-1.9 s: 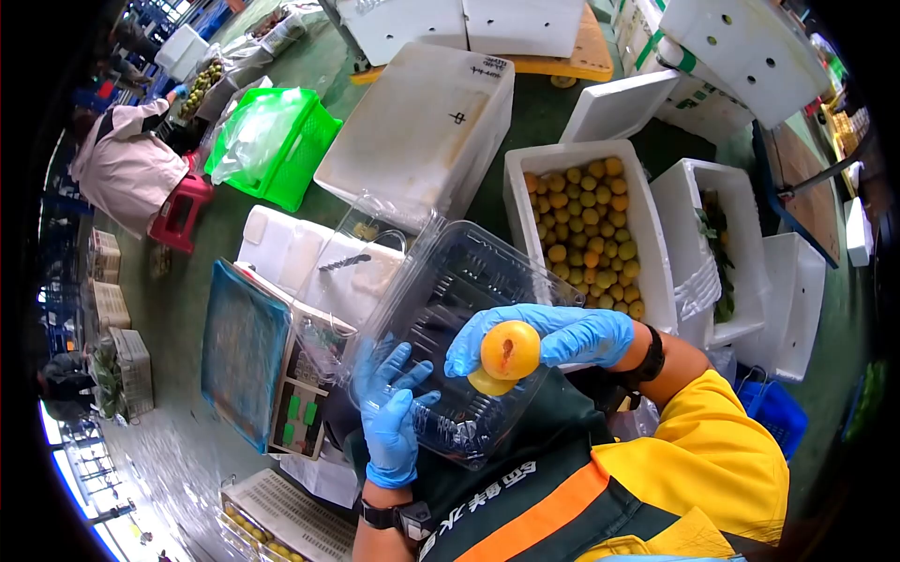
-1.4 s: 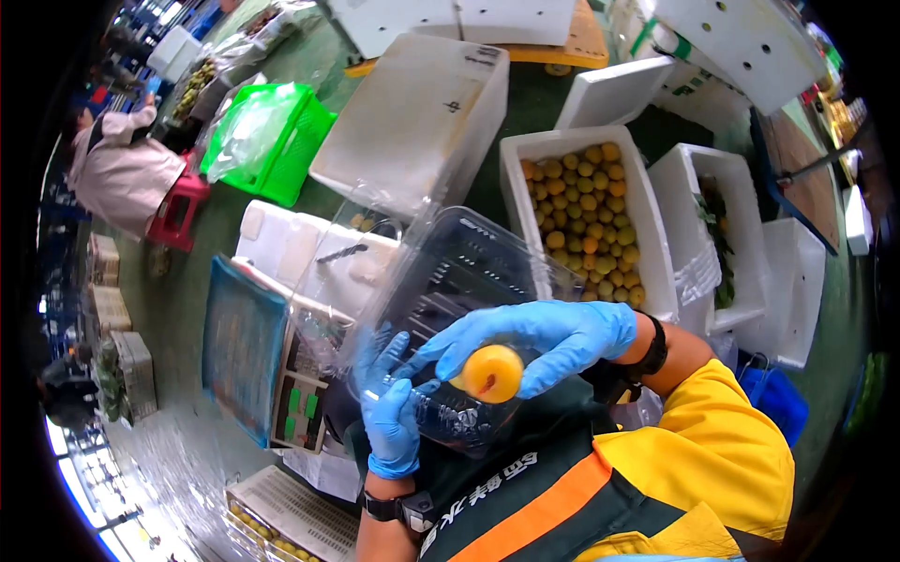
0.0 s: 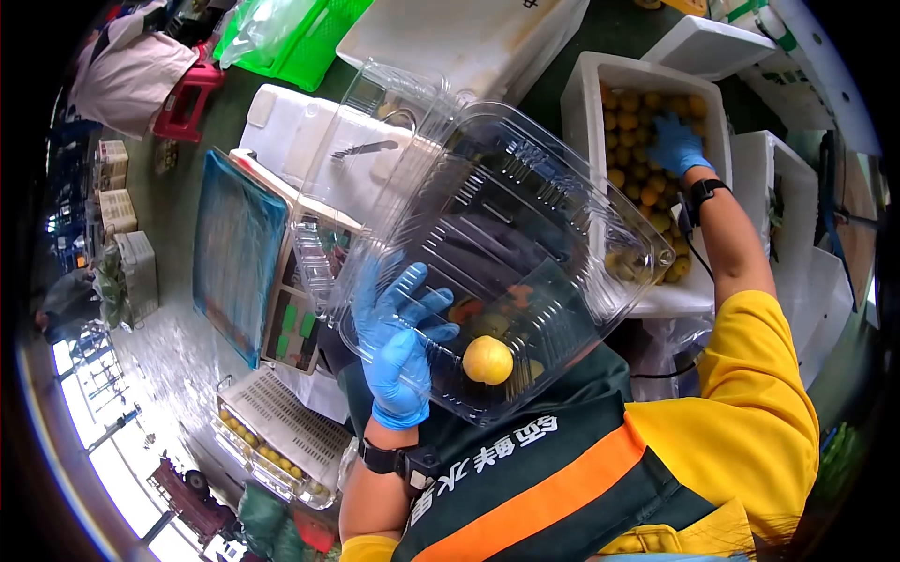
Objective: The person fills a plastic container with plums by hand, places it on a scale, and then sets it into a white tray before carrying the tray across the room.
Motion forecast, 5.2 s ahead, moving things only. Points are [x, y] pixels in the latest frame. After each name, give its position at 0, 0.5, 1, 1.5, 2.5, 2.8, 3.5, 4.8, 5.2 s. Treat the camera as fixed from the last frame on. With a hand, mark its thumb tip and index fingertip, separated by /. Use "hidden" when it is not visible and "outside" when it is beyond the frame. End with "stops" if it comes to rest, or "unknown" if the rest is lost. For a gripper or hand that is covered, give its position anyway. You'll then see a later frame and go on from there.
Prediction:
clear plastic clamshell container: [492, 267] [495, 277] [486, 278] [496, 270] [490, 267] [490, 276] [495, 318] [495, 339] [497, 327]
yellow plum: [487, 360] [485, 369] [485, 374] [494, 365] [478, 356] [476, 361] [484, 402] [476, 420] [481, 408]
handful of three yellow plums: hidden [700, 193] [763, 280] [533, 257] [423, 298] [417, 306] [441, 346] hidden hidden
handful of four yellow plums: hidden hidden hidden hidden hidden hidden [709, 375] [514, 441] [512, 359]
left hand: [412, 330]/[375, 259] [418, 340]/[376, 263] [414, 349]/[374, 275] [427, 340]/[385, 265] [414, 341]/[384, 260] [410, 343]/[377, 264] [422, 380]/[395, 300] [419, 395]/[402, 318] [417, 386]/[409, 308]
right hand: [652, 152]/[654, 119] [726, 180]/[700, 159] [853, 252]/[709, 154] [768, 278]/[743, 119] [607, 223]/[606, 194] [613, 233]/[614, 204] [796, 364]/[688, 284] [522, 449]/[512, 436] [700, 403]/[741, 310]

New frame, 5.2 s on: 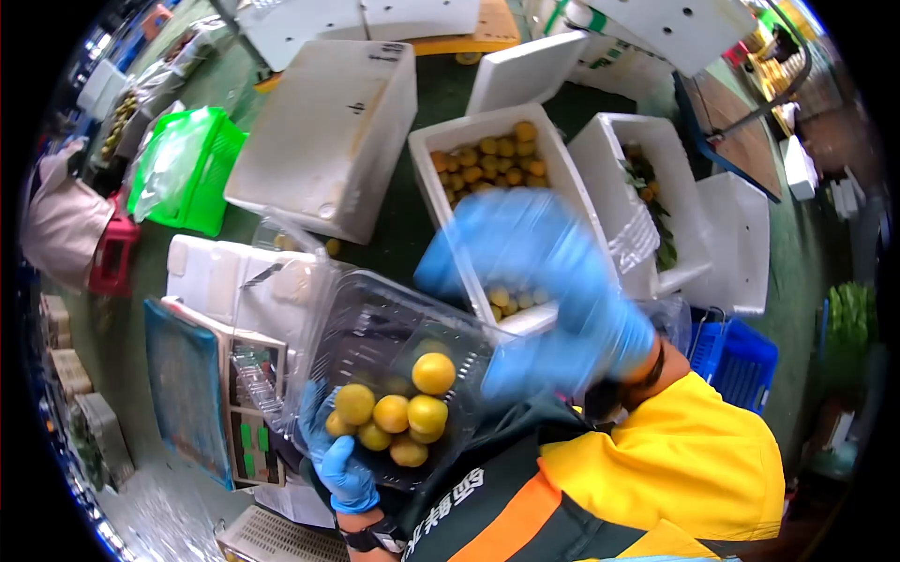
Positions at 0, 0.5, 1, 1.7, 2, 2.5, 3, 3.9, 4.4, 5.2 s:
pair of orange and green plums: hidden hidden [532, 224] [447, 346] [417, 380] [420, 363] [392, 363] [386, 374] [389, 370] [391, 379]
handful of three yellow plums: hidden hidden hidden hidden hidden hidden hidden hidden [554, 203] [438, 368]
right hand: [475, 337]/[447, 256] [514, 265]/[491, 241] [529, 222]/[516, 194] [435, 307]/[379, 270] [404, 331]/[343, 334] [404, 327]/[337, 320] [518, 199]/[511, 169] [523, 220]/[518, 203] [588, 186]/[534, 186] [433, 353]/[374, 316]

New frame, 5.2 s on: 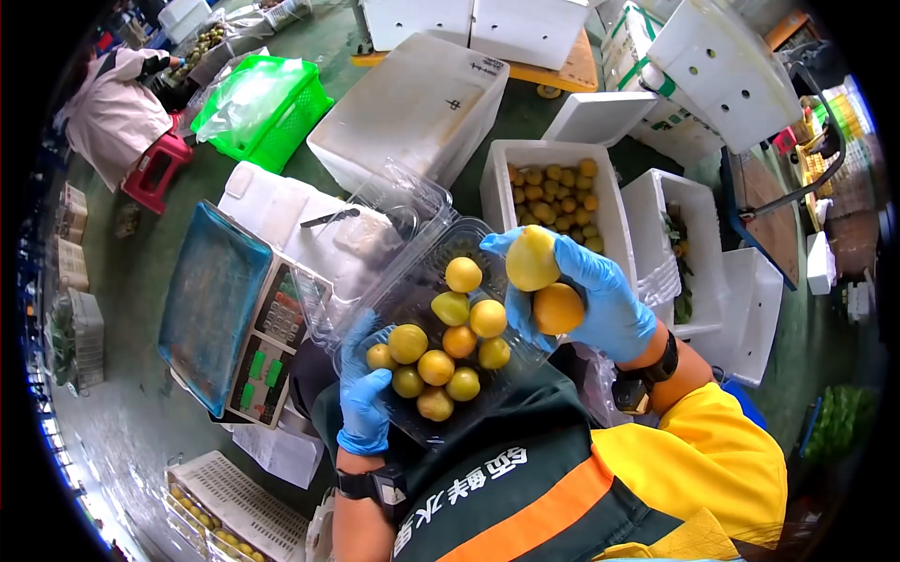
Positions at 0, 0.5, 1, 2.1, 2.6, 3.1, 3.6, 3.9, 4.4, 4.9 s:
handful of three yellow plums: [546, 282] [432, 318] [434, 332] hidden hidden hidden hidden hidden hidden hidden
pair of yellow plums: hidden hidden hidden [463, 277] [400, 317] [406, 315] hidden hidden hidden hidden
large yellow plum: hidden hidden hidden hidden hidden [536, 270] [488, 256] [479, 289] [503, 277] [471, 314]
left hand: [389, 376]/[373, 318] [384, 379]/[371, 323] [385, 370]/[376, 321] [373, 358]/[375, 325] [383, 358]/[374, 320] [386, 360]/[368, 317] [388, 361]/[372, 317] [385, 360]/[372, 315] [387, 363]/[376, 321] [376, 370]/[371, 329]
right hand: [559, 257]/[495, 240] [590, 159]/[592, 132] [534, 281]/[526, 266] [508, 296]/[485, 241] [539, 313]/[526, 294] [533, 272]/[532, 264] [512, 296]/[468, 217] [501, 326]/[461, 259] [529, 271]/[485, 247] [561, 169]/[549, 150]

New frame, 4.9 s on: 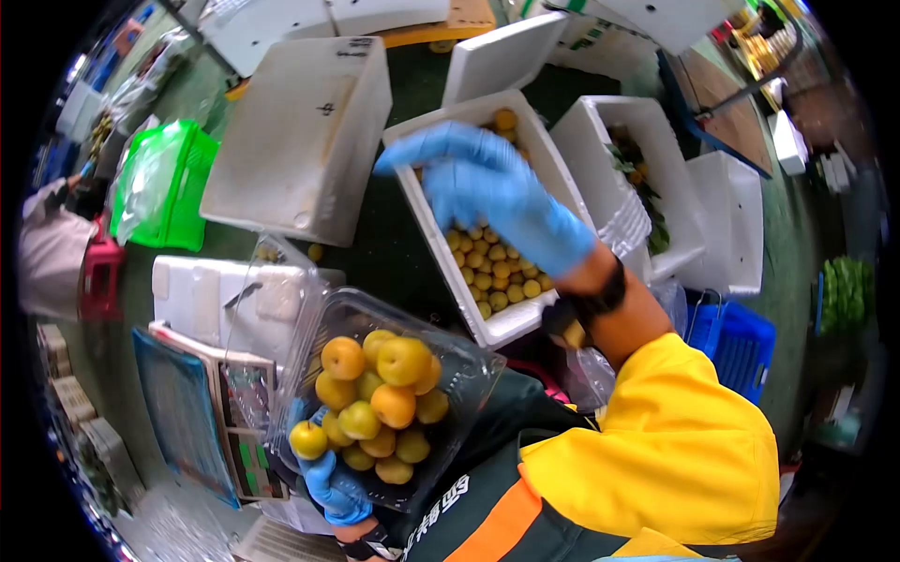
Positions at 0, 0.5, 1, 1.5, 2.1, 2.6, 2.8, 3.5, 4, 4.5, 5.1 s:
clear plastic clamshell container: [387, 400] [387, 400] [389, 398] [387, 395] [378, 400] [372, 408] [372, 409] [372, 406] [367, 410] [366, 411] [371, 405]
handful of three yellow plums: hidden hidden hidden [474, 233] [449, 365] [427, 424] [435, 430] [383, 359] hidden hidden hidden
yellow-green plum: hidden hidden hidden hidden hidden hidden hidden [366, 324] [364, 329] [361, 364] [389, 392]
right hand: [419, 192]/[399, 166] [459, 263]/[440, 230] [457, 267]/[444, 234] [472, 244]/[470, 216] [497, 414]/[382, 313] [450, 430]/[385, 417] [467, 437]/[400, 429] [409, 331]/[340, 297] [364, 402]/[287, 371] [388, 373]/[341, 368] [434, 408]/[355, 330]

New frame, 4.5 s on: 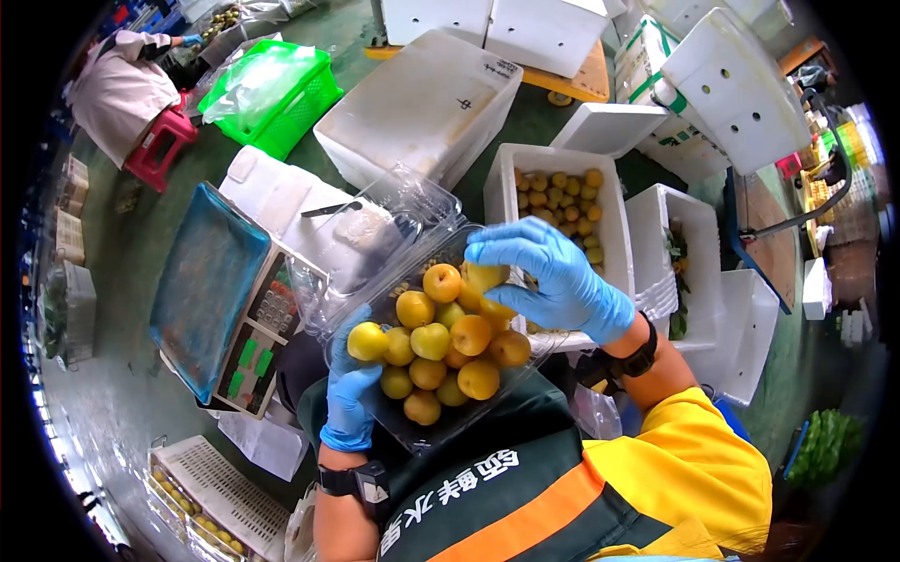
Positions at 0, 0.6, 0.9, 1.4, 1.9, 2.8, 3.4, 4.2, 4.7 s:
large yellow plum: hidden [501, 302] [489, 304] [473, 307] [473, 320] [484, 315] [494, 306] [489, 307] [486, 308]
yellow-green plum: [487, 271] [543, 270] [546, 282] [648, 232] hidden hidden hidden hidden hidden
pair of yellow plums: hidden hidden hidden hidden hidden hidden [620, 220] [526, 273] [454, 268]
right hand: [496, 292]/[476, 263] [574, 286]/[536, 222] [550, 331]/[515, 246] [643, 238]/[639, 221] [563, 226]/[571, 201] [548, 253]/[545, 233] [665, 201]/[597, 197] [522, 308]/[500, 224] [597, 167]/[586, 137]

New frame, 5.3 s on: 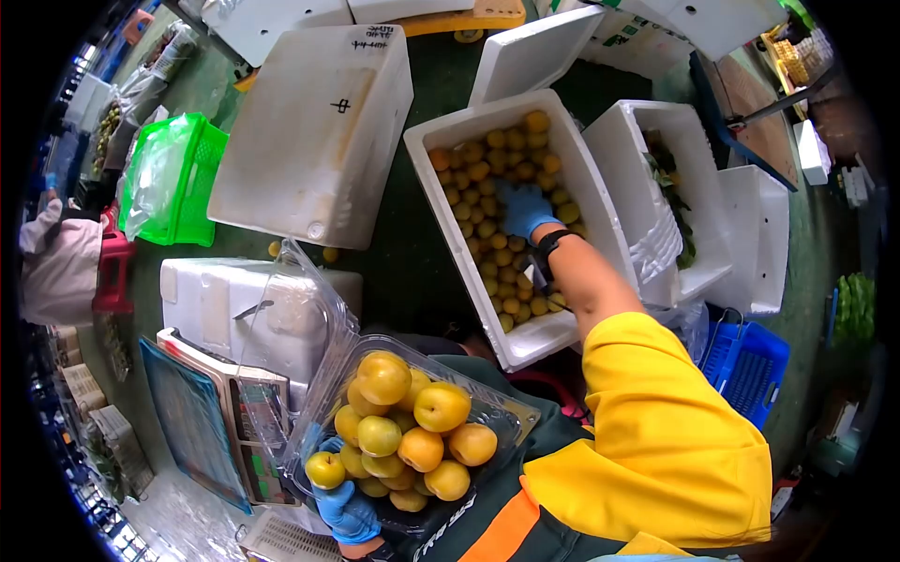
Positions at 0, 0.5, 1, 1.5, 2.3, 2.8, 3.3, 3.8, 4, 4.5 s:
clear plastic clamshell container: [411, 433] [414, 429] [395, 437] [396, 444] [403, 438] [414, 432] [414, 432] [409, 434] [389, 447] [378, 453]
handful of yellow-green plums: hidden [500, 210] [474, 469] [474, 500] [404, 510] [401, 508] [402, 508] [403, 510] [401, 511] hidden
handful of yellow plums with a leaf: hidden hidden hidden hidden hidden hidden [502, 235] [533, 305] [406, 488] [332, 507]
right hand: [508, 224]/[499, 185] [499, 232]/[497, 186] [554, 511]/[382, 411] [504, 503]/[420, 466] [468, 261]/[442, 227] [496, 249]/[499, 228] [499, 241]/[498, 226] [579, 296]/[506, 279] [461, 517]/[387, 478] [408, 544]/[370, 546]

